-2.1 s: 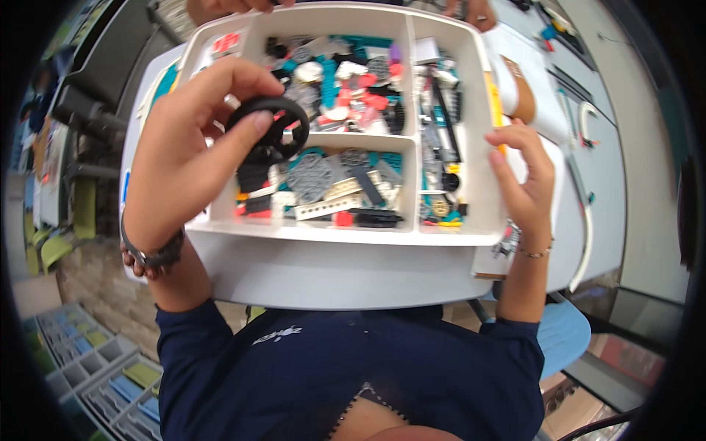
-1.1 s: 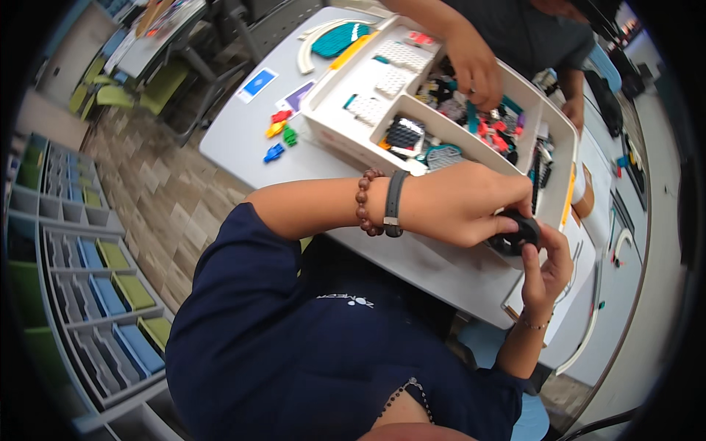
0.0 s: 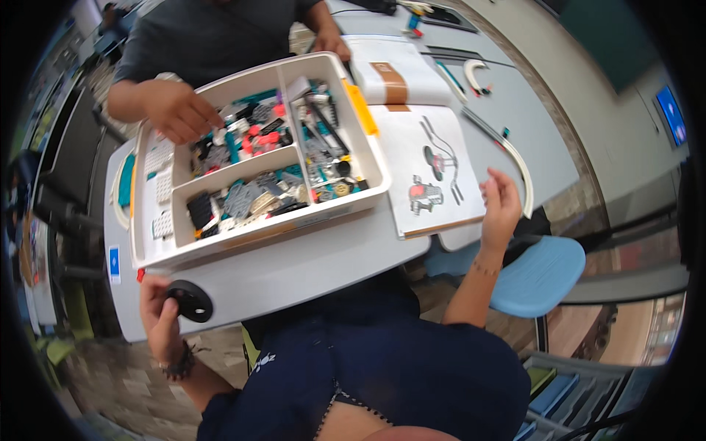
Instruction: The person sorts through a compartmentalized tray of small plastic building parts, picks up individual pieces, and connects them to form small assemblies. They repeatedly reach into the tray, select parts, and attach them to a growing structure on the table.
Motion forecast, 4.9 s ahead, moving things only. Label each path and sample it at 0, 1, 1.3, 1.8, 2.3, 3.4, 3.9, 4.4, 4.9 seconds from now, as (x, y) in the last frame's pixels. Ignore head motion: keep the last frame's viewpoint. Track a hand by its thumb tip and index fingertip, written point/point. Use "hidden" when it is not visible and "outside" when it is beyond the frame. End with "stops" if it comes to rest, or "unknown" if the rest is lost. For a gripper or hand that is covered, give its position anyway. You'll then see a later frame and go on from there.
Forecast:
white compartment tray: (259, 160) (259, 160) (257, 165) (255, 179) (257, 181) (257, 182) (257, 184) (253, 172) (253, 166)
black wheel: (189, 301) (368, 210) (478, 134) (430, 106) (427, 110) (273, 60) (260, 57) (236, 53) hidden
black wheel with yellow pins: hidden hidden hidden hidden hidden (246, 78) (246, 78) (256, 32) (313, 101)
left hand: (175, 299)/(168, 279) (257, 277)/(254, 236) (242, 244)/(231, 220) (256, 248)/(238, 235) (254, 249)/(238, 236) (256, 252)/(235, 237) (261, 254)/(239, 242) (257, 244)/(230, 228) (309, 84)/(315, 109)
right hand: (487, 182)/(486, 172) (361, 245)/(384, 173) (478, 156)/(493, 120) (443, 119)/(439, 94) (437, 122)/(434, 103) (276, 68)/(277, 51) (257, 86)/(241, 67) (272, 38)/(246, 37) (305, 150)/(309, 68)

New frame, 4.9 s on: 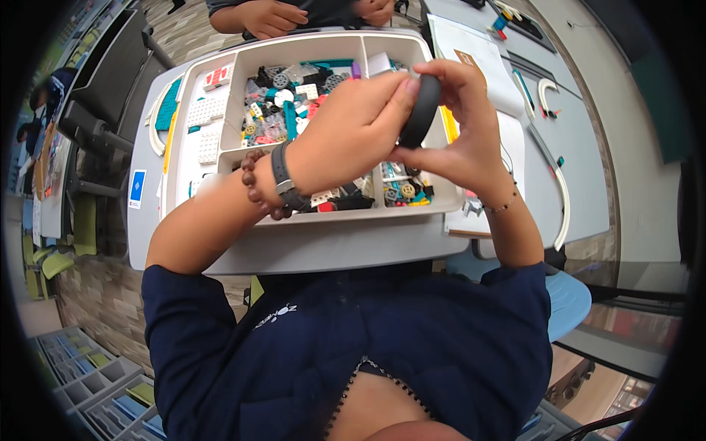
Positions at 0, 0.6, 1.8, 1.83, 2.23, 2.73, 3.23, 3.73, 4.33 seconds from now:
black wheel with yellow pins: (419, 110) (445, 120) (466, 149) (480, 146) (426, 54) (336, 15) (314, 33) hidden hidden
left hand: (416, 86)/(409, 111) (444, 99)/(436, 112) (451, 141)/(428, 148) (447, 133)/(426, 144) (393, 167)/(395, 145) (260, 248)/(259, 231) (242, 247)/(242, 231) (245, 253)/(247, 239) (255, 246)/(257, 225)
right hand: (389, 154)/(420, 67) (416, 150)/(448, 87) (439, 175)/(472, 112) (451, 173)/(484, 112) (415, 81)/(411, 31) (326, 26)/(325, 6) (318, 48)/(321, 30) (318, 44)/(317, 38) (459, 105)/(451, 94)

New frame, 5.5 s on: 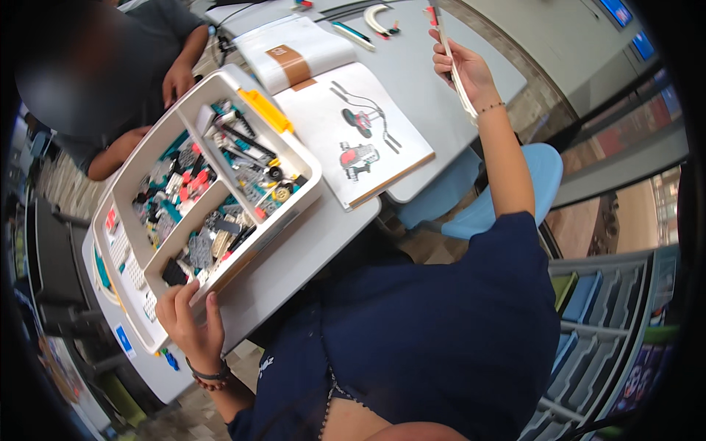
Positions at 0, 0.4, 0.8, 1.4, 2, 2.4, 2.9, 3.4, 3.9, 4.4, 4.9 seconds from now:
white curved track piece: (461, 88) (284, 207) (196, 274) (203, 248) (222, 177) (203, 182) (191, 243) (216, 267) (201, 251) (223, 226) (272, 223)
long gray rack beam: (435, 13) outside (166, 7) (187, 1) outside outside (116, 125) (147, 115) (166, 42) (202, 12) (219, 74)
small black tile: hidden (270, 161) (199, 211) (205, 207) (229, 187) hidden hidden hidden hidden hidden hidden
white perforated plate: hidden (200, 37) (116, 81) (147, 80) (176, 22) (138, 67) (132, 186) (164, 198) (130, 181) (172, 142) (210, 167)
small black plate: hidden hidden hidden hidden hidden hidden hidden hidden (136, 213) (164, 179) (204, 186)
teal round piece: hidden hidden hidden hidden hidden hidden hidden hidden (139, 226) (170, 181) (202, 191)
coral red brick: (431, 15) (224, 27) (130, 73) (162, 77) (194, 12) (157, 53) (140, 171) (177, 182) (181, 143) (193, 116) (228, 158)
left hand: (208, 295)/(194, 285) (229, 241)/(214, 233) (219, 221)/(199, 212) (223, 216)/(209, 197) (232, 201)/(223, 186) (179, 205)/(153, 180) (139, 207)/(124, 195) (167, 214)/(145, 202) (111, 205)/(156, 201) (157, 203)/(140, 185) (207, 203)/(198, 196)
right hand: (452, 39)/(430, 37) (262, 50)/(228, 86) (174, 90)/(151, 148) (194, 97)/(173, 143) (220, 36)/(196, 66) (190, 65)/(169, 111) (157, 130)/(149, 219) (160, 127)/(152, 188) (164, 105)/(146, 134) (163, 150)/(170, 141) (199, 187)/(201, 176)

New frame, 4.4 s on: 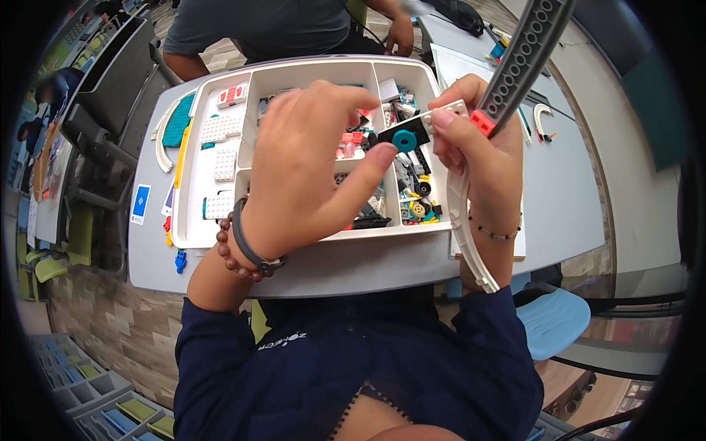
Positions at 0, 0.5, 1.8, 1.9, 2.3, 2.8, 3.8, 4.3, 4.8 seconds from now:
white curved track piece: (462, 232) (466, 248) (488, 263) (488, 263) (495, 254) (443, 274) (418, 290) (416, 300) (405, 302)
long gray rack beam: (527, 53) (487, 100) (492, 128) (493, 129) (517, 124) (524, 161) (509, 181) (487, 172) (490, 156)
white perforated plate: (439, 116) (439, 160) (444, 196) (445, 195) (469, 185) (455, 192) (426, 209) (338, 203) (292, 228)
small black plate: (399, 132) (412, 167) (441, 192) (442, 192) (456, 191) (446, 205) (295, 217) hidden hidden
teal round piece: (405, 140) (406, 168) hidden hidden hidden hidden hidden hidden hidden
coral red brick: (481, 122) (462, 170) (476, 185) (477, 185) (495, 178) (466, 221) (445, 236) (443, 233) (433, 220)
left hand: (382, 146)/(376, 114) (394, 178)/(393, 166) (430, 204)/(428, 192) (430, 204)/(429, 192) (437, 197)/(439, 184) (445, 220)/(436, 211) (284, 219)/(282, 185) (331, 219)/(331, 197) (416, 246)/(405, 221)
right hand: (432, 115)/(430, 110) (420, 168)/(414, 156) (450, 174)/(448, 183) (451, 175)/(449, 184) (471, 165)/(463, 174) (466, 193)/(457, 196) (444, 207)/(429, 186) (477, 197)/(416, 183) (478, 181)/(437, 197)

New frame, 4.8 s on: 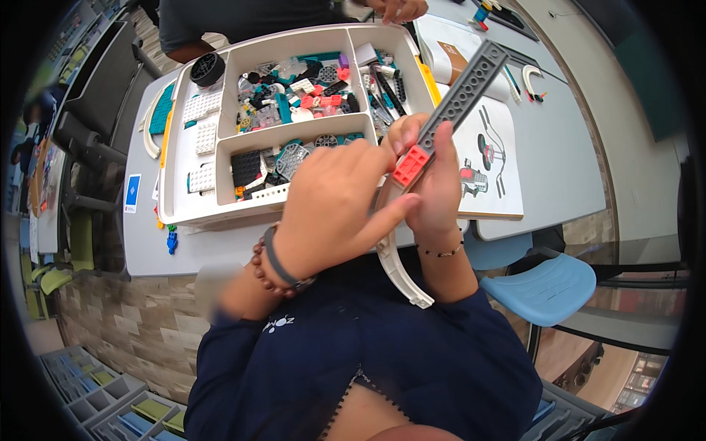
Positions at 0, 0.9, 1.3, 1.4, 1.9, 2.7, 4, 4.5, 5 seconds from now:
white curved track piece: (389, 256) (403, 262) (411, 237) (423, 232) (465, 228) (474, 233) (470, 223) (473, 209) (466, 201)
long gray rack beam: (463, 94) (439, 91) (435, 76) (452, 79) (508, 106) (522, 121) (529, 120) (524, 117) (525, 97)
coral red brick: (410, 165) (402, 165) (394, 135) (388, 126) (385, 112) (290, 124) hidden hidden hidden
left hand: (397, 195)/(381, 169) (400, 179)/(390, 174) (388, 143)/(387, 147) (379, 128)/(384, 148) (378, 122)/(365, 139) (288, 118)/(279, 147) (314, 121)/(319, 116) (313, 115)/(311, 110) (327, 163)/(327, 144)
right hand: (454, 121)/(412, 141) (414, 130)/(397, 148) (424, 100)/(399, 127) (445, 98)/(421, 122) (506, 119)/(486, 138) (522, 131)/(502, 147) (525, 135)/(502, 150) (525, 132)/(504, 145) (524, 111)/(492, 116)

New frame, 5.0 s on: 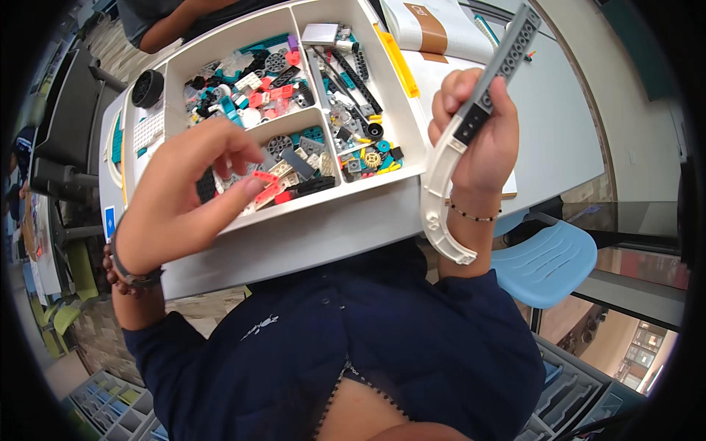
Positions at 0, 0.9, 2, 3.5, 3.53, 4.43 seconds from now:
white curved track piece: (436, 198) (145, 310) (284, 371) (112, 268) (113, 286) (80, 258)
long gray rack beam: (504, 61) (355, 308) (430, 51) (349, 325) (344, 284) (329, 125)
left hand: (254, 186)/(254, 161) (273, 326)/(249, 305) (259, 359)/(241, 333) (126, 279)/(121, 219) (90, 255)/(97, 197) (32, 271)/(27, 213)
right hand: (505, 79)/(462, 89) (358, 325)/(402, 320) (387, 85)/(380, 54) (289, 292)/(268, 277) (289, 261)/(273, 242) (345, 70)/(304, 65)

